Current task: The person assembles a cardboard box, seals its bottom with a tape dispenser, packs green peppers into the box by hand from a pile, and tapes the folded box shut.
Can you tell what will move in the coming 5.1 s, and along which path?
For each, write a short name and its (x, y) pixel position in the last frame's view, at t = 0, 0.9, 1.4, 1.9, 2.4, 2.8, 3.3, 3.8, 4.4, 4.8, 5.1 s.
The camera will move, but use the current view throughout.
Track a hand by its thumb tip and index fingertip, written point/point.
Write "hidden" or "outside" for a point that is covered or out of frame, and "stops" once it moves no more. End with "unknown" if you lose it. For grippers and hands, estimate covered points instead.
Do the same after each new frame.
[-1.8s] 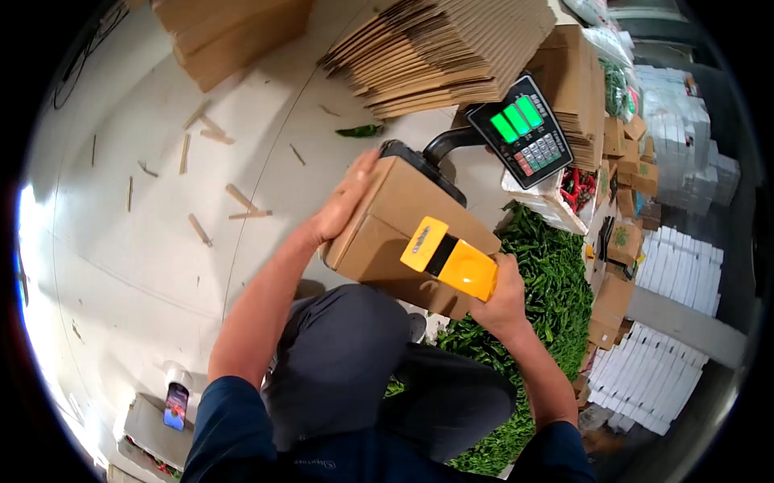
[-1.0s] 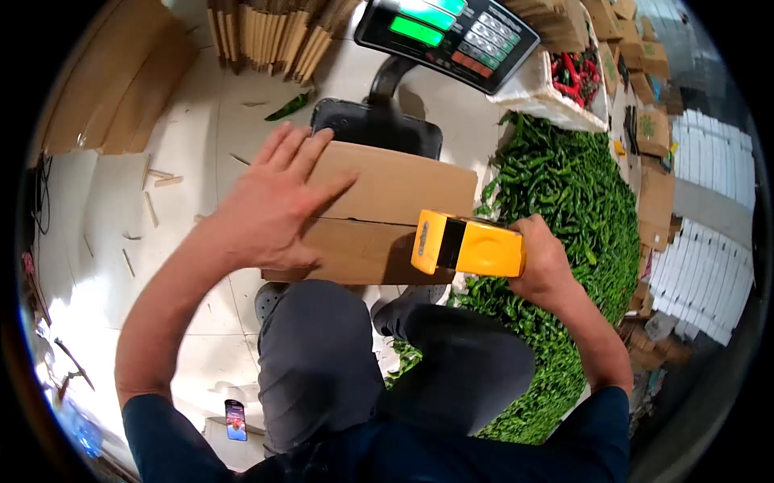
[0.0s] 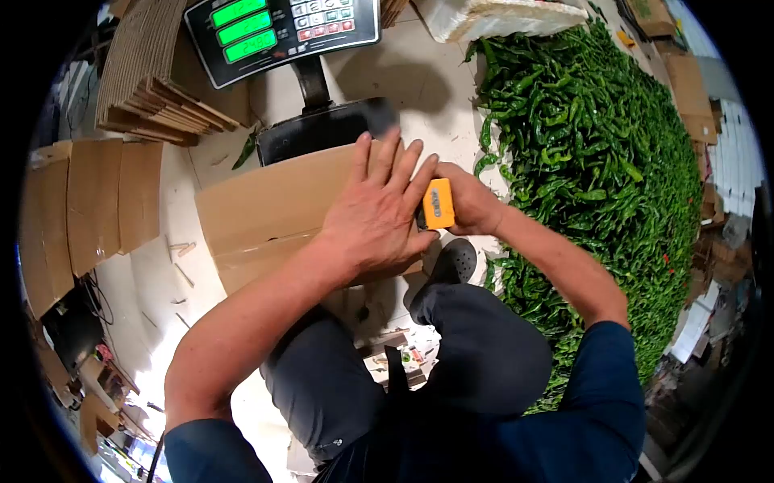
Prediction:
sealed cardboard box with green print: (302, 220) (345, 226) (307, 215) (308, 215) (287, 212) (290, 210) (293, 211) (289, 209) (290, 225) stops
yellow tape dispenser: (438, 204) (443, 171) (489, 120) (465, 190) (437, 218) (404, 195) (379, 297) (384, 301) (409, 240) (404, 246) (400, 244)
left hand: (435, 231)/(429, 157) (412, 177)/(395, 131) (203, 212)/(206, 187) (234, 213)/(257, 203) (227, 207)/(186, 156) (225, 189)/(196, 143) (228, 201)/(192, 170) (228, 240)/(228, 241) (253, 379)/(247, 377) (148, 275)/(136, 243) (250, 210)/(222, 136)
right hand: (432, 220)/(425, 178) (418, 201)/(418, 186) (488, 137)/(468, 125) (462, 207)/(424, 184) (440, 234)/(435, 222) (422, 208)/(407, 163) (390, 306)/(400, 263) (391, 305)/(380, 263) (415, 253)/(403, 219) (413, 257)/(405, 222) (408, 258)/(405, 218)

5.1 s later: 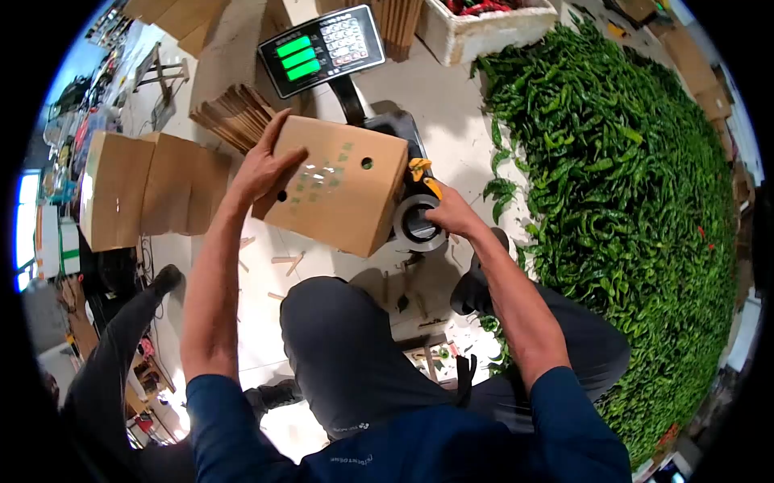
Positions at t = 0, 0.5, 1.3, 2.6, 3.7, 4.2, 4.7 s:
sealed cardboard box with green print: (333, 185) (335, 185) (344, 182) (345, 178) (267, 245) (64, 199) (69, 193)
yellow tape dispenser: (421, 208) (380, 280) (403, 272) (374, 281) hidden hidden hidden
left hand: (303, 149)/(288, 113) (299, 149)/(278, 124) (292, 179)/(303, 191) (299, 195)/(313, 197) (217, 278)/(228, 262) (69, 284)/(71, 263) (99, 185)/(105, 175)
right hand: (427, 217)/(424, 189) (383, 288)/(405, 256) (416, 279)/(415, 245) (389, 287)/(385, 269) (315, 224)/(327, 218) unknown

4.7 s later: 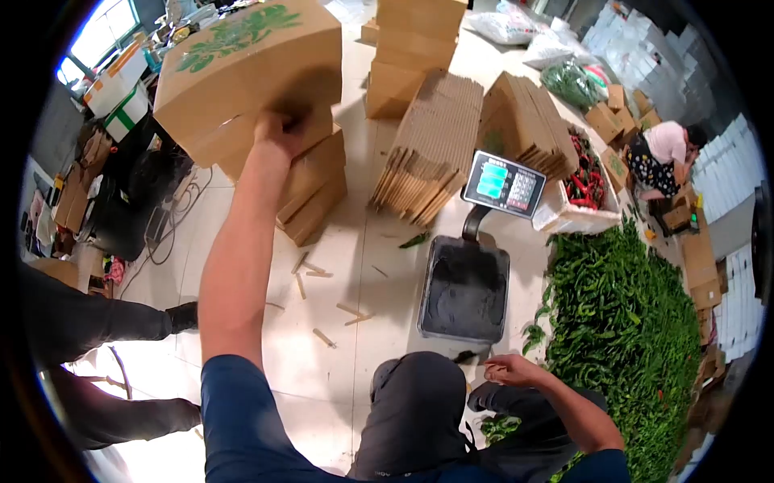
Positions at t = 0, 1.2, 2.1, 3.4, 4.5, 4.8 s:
open cardboard box with green print: hidden hidden (334, 219) (498, 300) (504, 295) (512, 295)
left hand: (282, 110)/(291, 109) (385, 154)/(398, 126) (309, 327)/(305, 325) (422, 239)/(395, 228) (435, 278)/(415, 238) (465, 234)/(456, 213)
right hand: (486, 376)/(484, 366) (495, 377)/(496, 358) (504, 356)/(506, 337) (594, 297)/(587, 290) (581, 297)/(573, 302) (565, 300)/(574, 280)

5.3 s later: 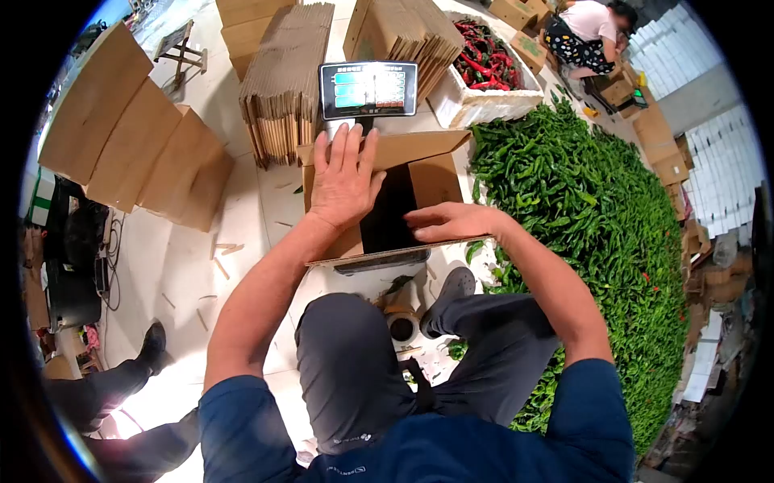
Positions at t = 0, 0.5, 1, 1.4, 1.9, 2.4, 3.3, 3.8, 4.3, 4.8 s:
yellow tape dispenser: (399, 324) (399, 324) (399, 324) (399, 324) (399, 324) (399, 324) (495, 157) (422, 190) (431, 186) (430, 188)
open cardboard box with green print: (387, 199) (387, 209) (388, 211) (382, 208) (380, 209) (382, 211) (384, 207) (376, 213) stops
left hand: (370, 166)/(367, 130) (365, 204)/(379, 180) (355, 150)/(372, 168) (355, 174)/(355, 155) (318, 205)/(307, 182) (321, 202)/(307, 178) (318, 203)/(303, 180) (314, 210)/(302, 188) (377, 180)/(375, 170) (266, 217)/(265, 209)
right hand: (420, 235)/(414, 212) (497, 163)/(491, 160) (442, 207)/(442, 158) (418, 167)/(435, 153) (432, 170)/(441, 152) (447, 250)/(448, 250) (506, 181)/(516, 156) (438, 209)/(449, 163) (441, 208)/(455, 175) (440, 207)/(453, 175)

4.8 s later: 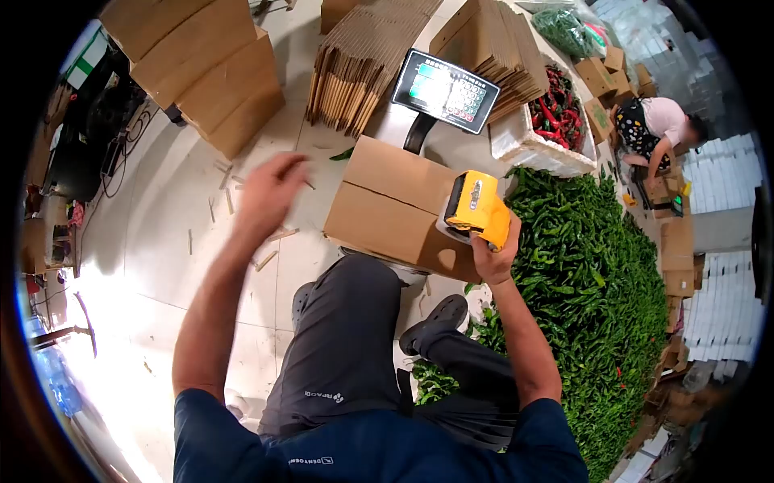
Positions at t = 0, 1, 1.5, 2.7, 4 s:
yellow tape dispenser: (475, 210) (462, 212) (433, 204) (433, 208) (479, 247)
open cardboard box with green print: (402, 208) (402, 208) (402, 208) (410, 209) (417, 212)
left hand: (305, 169)/(306, 161) (269, 133)/(272, 148) (292, 173)/(298, 182) (358, 227)/(376, 152) (498, 264)/(518, 228)
right hand: (473, 232)/(498, 207) (464, 234)/(494, 211) (452, 231)/(474, 202) (457, 230)/(486, 202) (476, 263)/(483, 245)

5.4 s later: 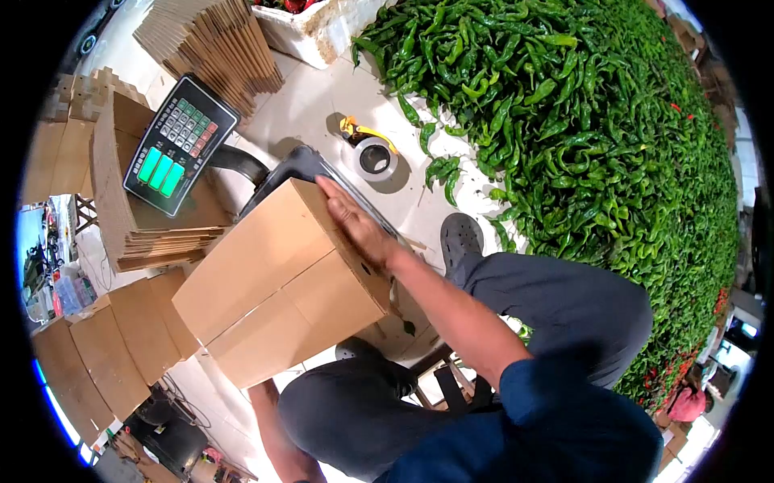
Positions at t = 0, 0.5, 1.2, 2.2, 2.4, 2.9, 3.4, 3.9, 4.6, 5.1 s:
open cardboard box with green print: (284, 284) (274, 247) (282, 288) (274, 268) stops
handful of green peppers: (441, 168) (441, 168) (441, 168) (441, 168) (441, 168) (441, 168) (441, 168) (441, 168) (437, 164) (429, 130)
left hand: (219, 334)/(230, 313) (250, 319)/(263, 311) (251, 351)/(259, 356) (270, 365)/(265, 354) (273, 365)/(271, 360) (237, 405)/(230, 393) outside (320, 421)/(299, 389) (292, 408)/(276, 372) (294, 400)/(285, 358)
right hand: (332, 200)/(322, 179) (348, 213)/(359, 234) (372, 297)/(353, 260) (333, 284)/(344, 268) (336, 280)/(350, 264) (419, 363)/(421, 287) (450, 357)/(447, 300) (582, 251)/(578, 204) (425, 174)/(457, 154) (428, 139)/(438, 122)

